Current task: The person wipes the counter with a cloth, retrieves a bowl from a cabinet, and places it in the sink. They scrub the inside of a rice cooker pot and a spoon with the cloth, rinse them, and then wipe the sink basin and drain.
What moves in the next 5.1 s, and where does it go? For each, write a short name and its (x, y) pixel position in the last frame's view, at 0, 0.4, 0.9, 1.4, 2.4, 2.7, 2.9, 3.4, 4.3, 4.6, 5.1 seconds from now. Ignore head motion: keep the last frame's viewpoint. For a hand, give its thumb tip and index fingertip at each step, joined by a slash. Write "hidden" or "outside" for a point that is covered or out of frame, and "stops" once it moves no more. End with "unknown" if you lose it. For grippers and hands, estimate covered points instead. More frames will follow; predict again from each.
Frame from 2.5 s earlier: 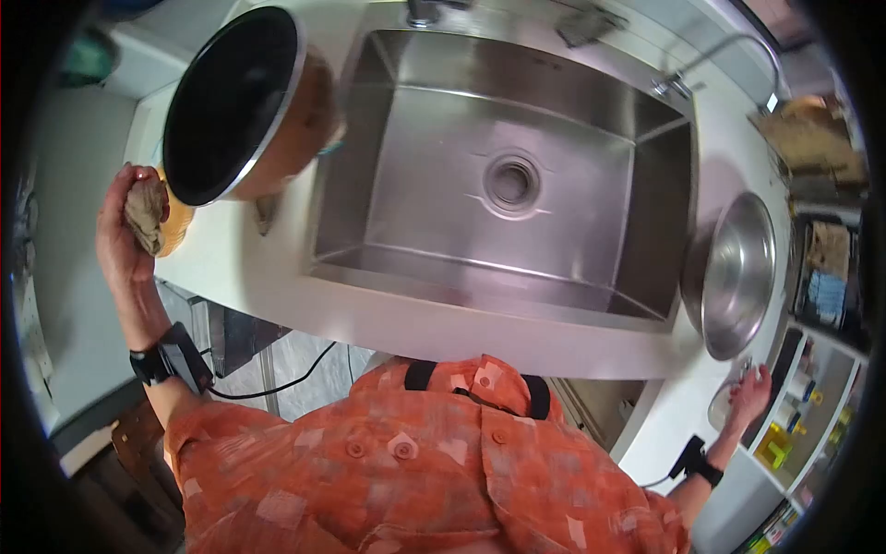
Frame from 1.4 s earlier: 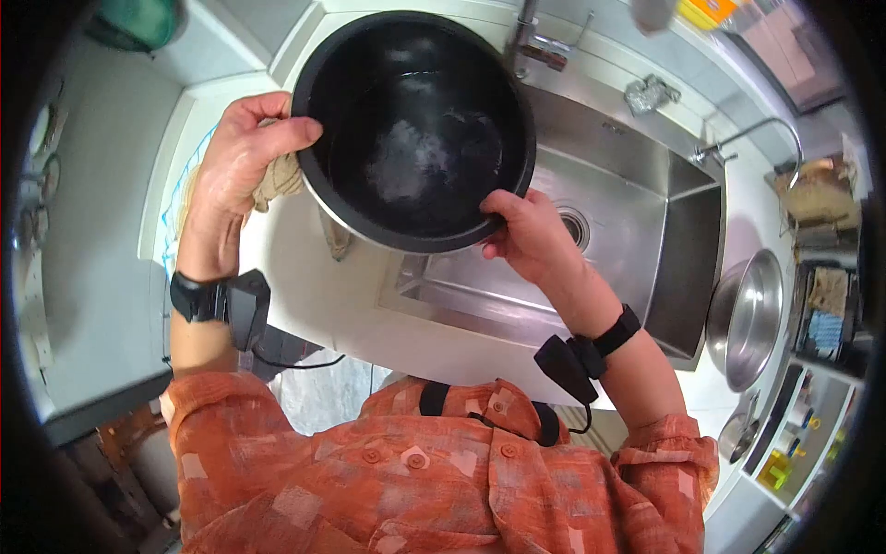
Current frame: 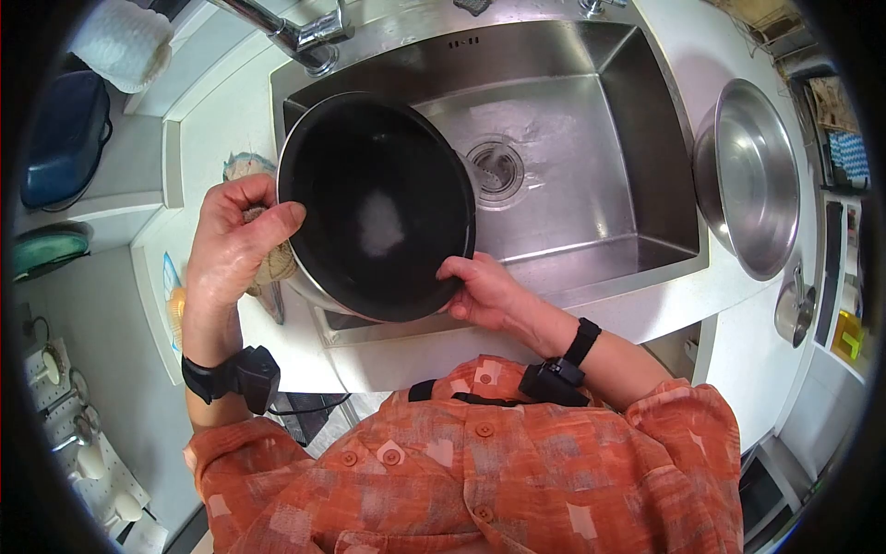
copper-colored rice cooker pot with black interior: (375, 206) (376, 209) (381, 209) (386, 204) (391, 198) (392, 198) (395, 197) (426, 186) (491, 133) (481, 126) (460, 144)
small beige dishcloth: (273, 260) (273, 263) (280, 260) (291, 251) (301, 244) (302, 244) (305, 239) (340, 215) (422, 107) (408, 103) (372, 146)
left hand: (301, 211)/(288, 223) (299, 214)/(287, 226) (305, 209)/(300, 217) (314, 201)/(310, 209) (326, 191)/(319, 200) (329, 190)/(324, 198) (330, 188)/(327, 194) (380, 158)/(377, 164) (487, 55)/(465, 68) (465, 50)/(447, 61) (417, 91)/(405, 101)
right hand: (441, 270)/(429, 273) (443, 271)/(431, 276) (444, 271)/(435, 274) (447, 269)/(436, 272) (448, 269)/(440, 269) (448, 267)/(438, 266) (449, 267)/(440, 267) (481, 265)/(475, 261) (530, 220)/(524, 222) (520, 211)/(517, 214) (510, 224)/(509, 227)

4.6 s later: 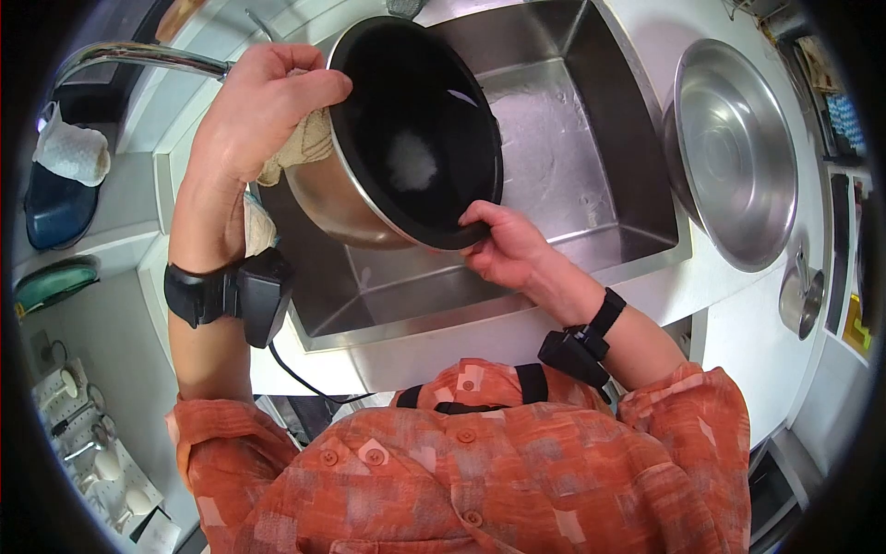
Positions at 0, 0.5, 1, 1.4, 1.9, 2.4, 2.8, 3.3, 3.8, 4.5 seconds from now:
copper-colored rice cooker pot with black interior: (401, 138) (382, 160) (376, 163) (394, 151) (398, 147) (388, 149) (392, 150) (414, 162) (435, 163) (415, 176)
small beige dishcloth: (300, 141) (282, 183) (281, 188) (312, 163) (326, 153) (317, 161) (329, 161) (371, 158) (397, 166) (388, 177)
left hand: (341, 79)/(335, 91) (311, 126)/(307, 136) (310, 128)/(304, 142) (344, 101)/(337, 114) (360, 94)/(354, 92) (345, 99)/(338, 94) (353, 97)/(348, 93) (393, 99)/(387, 88) (423, 108)/(415, 94) (408, 117)/(405, 105)
right hand: (461, 216)/(458, 220) (451, 230)/(451, 233) (446, 231)/(450, 233) (459, 226)/(460, 226) (461, 221)/(442, 222) (456, 220)/(435, 221) (462, 220)/(439, 220) (482, 227)/(463, 230) (490, 237)/(466, 237) (487, 239)/(459, 243)

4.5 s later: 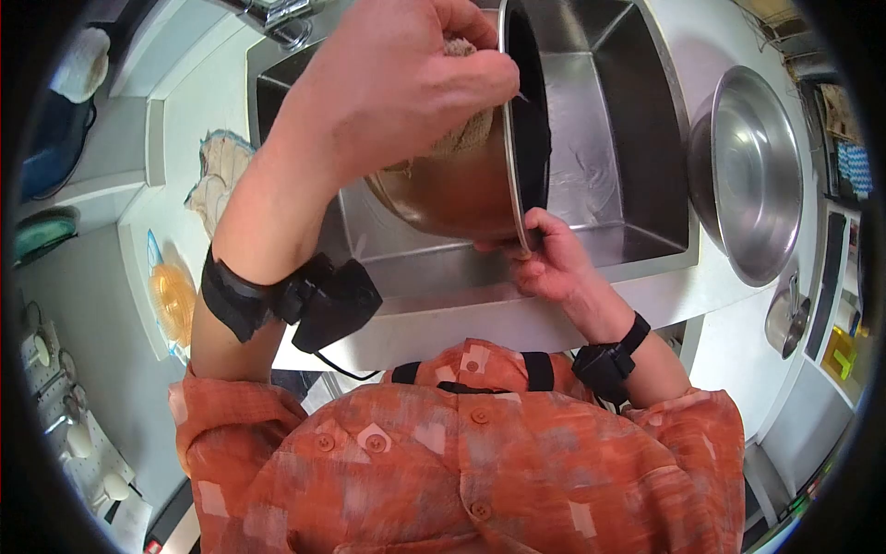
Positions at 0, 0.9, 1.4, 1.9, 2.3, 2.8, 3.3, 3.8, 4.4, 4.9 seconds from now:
copper-colored rice cooker pot with black interior: (468, 141) (302, 217) (226, 327) (227, 358) (228, 363) (235, 322) (286, 250) (303, 220) (370, 151) (376, 134)
small beige dishcloth: (462, 133) (193, 339) (173, 444) (185, 469) (188, 473) (182, 441) (195, 380) (206, 338) (283, 239) (314, 209)
left hand: (507, 73)/(493, 60) (193, 298)/(198, 256) (158, 430)/(156, 386) (171, 459)/(167, 417) (173, 461)/(171, 423) (172, 430)/(170, 384) (197, 360)/(195, 304) (215, 306)/(221, 255) (311, 182)/(326, 141) (346, 161)/(362, 120)
right hand: (518, 219)/(487, 220) (401, 271)/(393, 273) (327, 341)/(323, 349) (326, 366)/(323, 371) (324, 373)/(322, 376) (344, 336)/(342, 344) (394, 293)/(384, 299) (403, 277)/(392, 280) (431, 232)/(423, 234) (431, 220)/(407, 222)

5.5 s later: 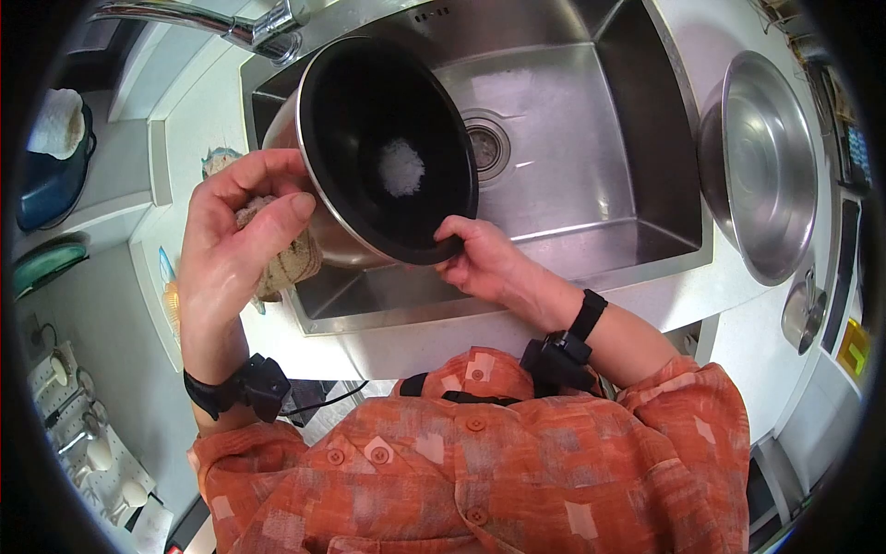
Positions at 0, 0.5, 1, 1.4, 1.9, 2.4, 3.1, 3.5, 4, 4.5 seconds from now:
copper-colored rice cooker pot with black interior: (377, 152) (379, 143) (394, 116) (416, 104) (395, 112) (386, 142) (394, 150) (365, 155) (304, 191) (259, 211)
small beige dishcloth: (284, 256) (347, 222) (440, 201) (484, 183) (411, 232) (292, 223) (324, 170) (305, 177) (236, 258) (197, 321)
left hand: (307, 205)/(315, 165) (373, 169)/(379, 137) (472, 169)/(472, 128) (521, 188)/(515, 124) (455, 203)/(456, 145) (321, 162)/(310, 172) (335, 161)/(326, 156) (318, 169)/(306, 168) (247, 218)/(235, 235) (188, 264)/(185, 276)
right hand: (438, 231)/(423, 233) (440, 226)/(426, 227) (445, 217)/(431, 220) (441, 208)/(436, 216) (441, 220)/(431, 225) (433, 216)/(428, 214) (464, 159)/(462, 159) (483, 154)/(479, 153) (440, 138)/(444, 145) (489, 142)/(491, 121)

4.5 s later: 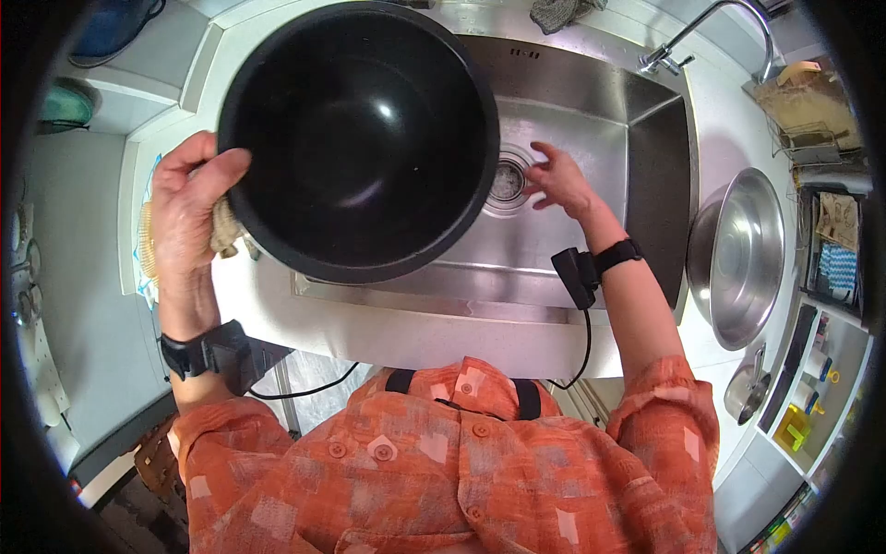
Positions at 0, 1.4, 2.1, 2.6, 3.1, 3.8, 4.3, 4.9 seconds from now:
copper-colored rice cooker pot with black interior: (359, 141) (217, 153) (202, 157) (178, 175) (171, 180) (164, 181) (161, 187) (161, 192)
small beige dishcloth: (224, 226) (169, 257) (157, 258) (145, 256) (152, 259) (148, 261) (149, 267) (154, 273)
large stainless steel bowl: (741, 258) (731, 260) (561, 222) (378, 71) (324, 18) (308, 1) outside outside
left hand: (246, 157)/(237, 168) (152, 217)/(164, 209) (144, 217)/(148, 218) (136, 215)/(139, 216) (138, 218)/(144, 217) (134, 216)/(139, 219) (134, 222)/(140, 222) (139, 228)/(143, 228)
right hand: (531, 179)/(534, 162) (709, 328)/(706, 320) (581, 367)/(580, 361) (383, 277)/(394, 282) (270, 110)/(265, 102) (255, 25)/(267, 17) (238, 13)/outside (233, 3)/outside

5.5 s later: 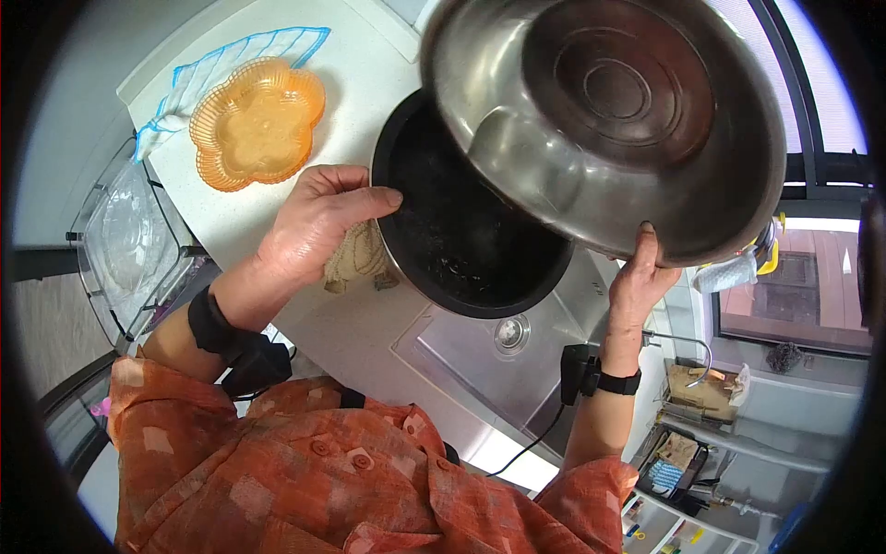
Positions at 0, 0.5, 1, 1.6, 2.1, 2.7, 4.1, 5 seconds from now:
copper-colored rice cooker pot with black interior: (468, 211) (474, 216) (475, 214) (519, 246) stops
small beige dishcloth: (357, 255) (350, 251) (350, 267) (435, 385) (509, 401) (562, 331) (498, 332) (505, 324)
large stainless steel bowl: (604, 118) (635, 160) (683, 283) (598, 442) (631, 440) stops
left hand: (394, 198)/(401, 200) (386, 199)/(396, 197) (390, 205)/(394, 208) (456, 347)/(449, 355) (515, 404)/(517, 383) (437, 357)/(452, 338) (421, 353)/(424, 343) (420, 352)/(423, 343)
right hand: (647, 229)/(652, 218) (691, 297)/(701, 287) (698, 426)/(706, 416) (578, 484)/(577, 482) (606, 458)/(592, 447) (558, 335)/(564, 329) (508, 339)/(505, 330) (513, 322)/(513, 315)

